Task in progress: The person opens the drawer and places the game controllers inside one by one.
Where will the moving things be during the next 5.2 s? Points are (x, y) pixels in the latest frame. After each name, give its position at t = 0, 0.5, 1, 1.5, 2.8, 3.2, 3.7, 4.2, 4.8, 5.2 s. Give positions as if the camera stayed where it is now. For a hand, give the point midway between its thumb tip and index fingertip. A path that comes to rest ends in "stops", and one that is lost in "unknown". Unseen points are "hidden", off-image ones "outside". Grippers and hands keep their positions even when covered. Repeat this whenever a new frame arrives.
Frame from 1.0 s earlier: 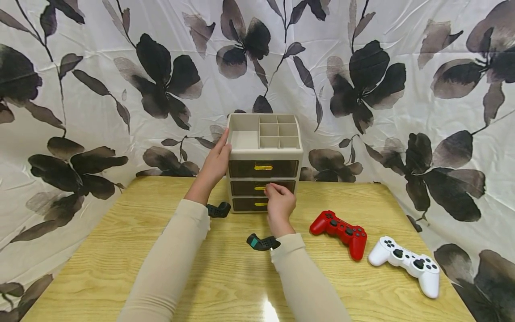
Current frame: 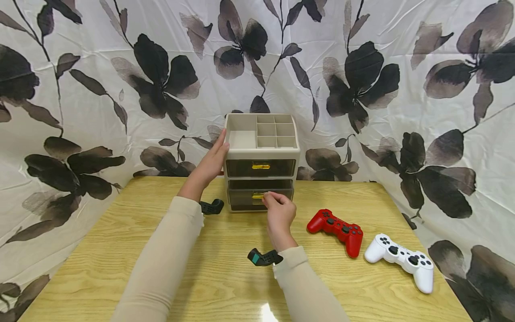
translucent brown drawer with gold handle: (260, 196) (260, 202) (260, 205) (260, 209) stops
right hand: (258, 192) (258, 197) (258, 201) (258, 205) (283, 212) (294, 212) (303, 211) (311, 211) (314, 217) (313, 219)

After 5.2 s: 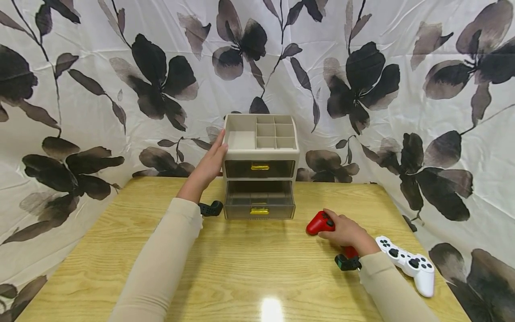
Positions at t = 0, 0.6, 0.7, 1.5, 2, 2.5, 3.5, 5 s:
red game controller: (335, 229) (335, 229) (335, 228) (331, 216) (328, 202) (324, 190) (298, 178) (257, 181)
right hand: (313, 221) (316, 222) (317, 222) (315, 207) (313, 195) (310, 182) (287, 171) (252, 173)

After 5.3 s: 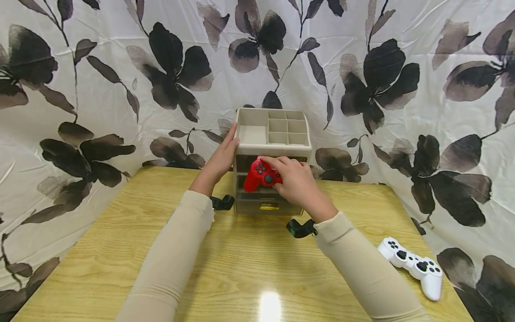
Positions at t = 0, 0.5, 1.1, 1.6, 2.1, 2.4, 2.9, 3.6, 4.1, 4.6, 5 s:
red game controller: (273, 177) (270, 182) (270, 187) (269, 189) (268, 191) (267, 193) (267, 194) (269, 194) (271, 194) (274, 191) (274, 191)
right hand: (260, 171) (256, 177) (258, 182) (257, 186) (256, 188) (255, 190) (255, 192) (261, 188) (267, 191) (273, 197) (274, 204)

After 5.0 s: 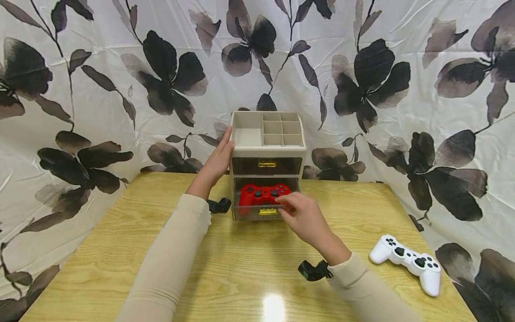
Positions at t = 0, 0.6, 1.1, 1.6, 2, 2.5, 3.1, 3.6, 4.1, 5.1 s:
translucent brown drawer with gold handle: (268, 212) (268, 212) (268, 212) (267, 213) (266, 209) (265, 204) (264, 197) (264, 190) (264, 186) (265, 185)
right hand: (269, 205) (269, 211) (265, 211) (265, 209) (263, 207) (261, 202) (261, 194) (262, 186) (262, 182) (262, 182)

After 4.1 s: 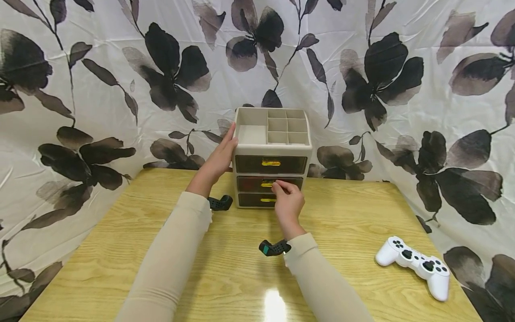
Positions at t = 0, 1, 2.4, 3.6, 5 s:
translucent brown drawer with gold handle: (268, 200) (268, 200) (268, 200) (268, 201) (268, 217)
right hand: (266, 181) (267, 181) (268, 195) (265, 196) (266, 212)

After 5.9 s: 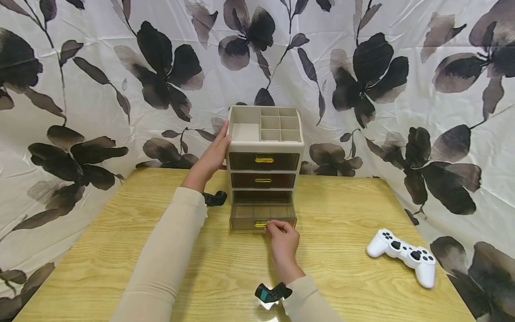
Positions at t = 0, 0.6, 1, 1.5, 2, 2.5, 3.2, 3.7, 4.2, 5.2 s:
white game controller: (405, 252) (405, 252) (405, 252) (405, 252) (405, 252) (405, 252) (405, 252) (403, 249) (403, 249) (386, 235)
right hand: (261, 220) (262, 223) (276, 223) (298, 221) (321, 218) (344, 222) (364, 236) (380, 240) (383, 240) (366, 228)

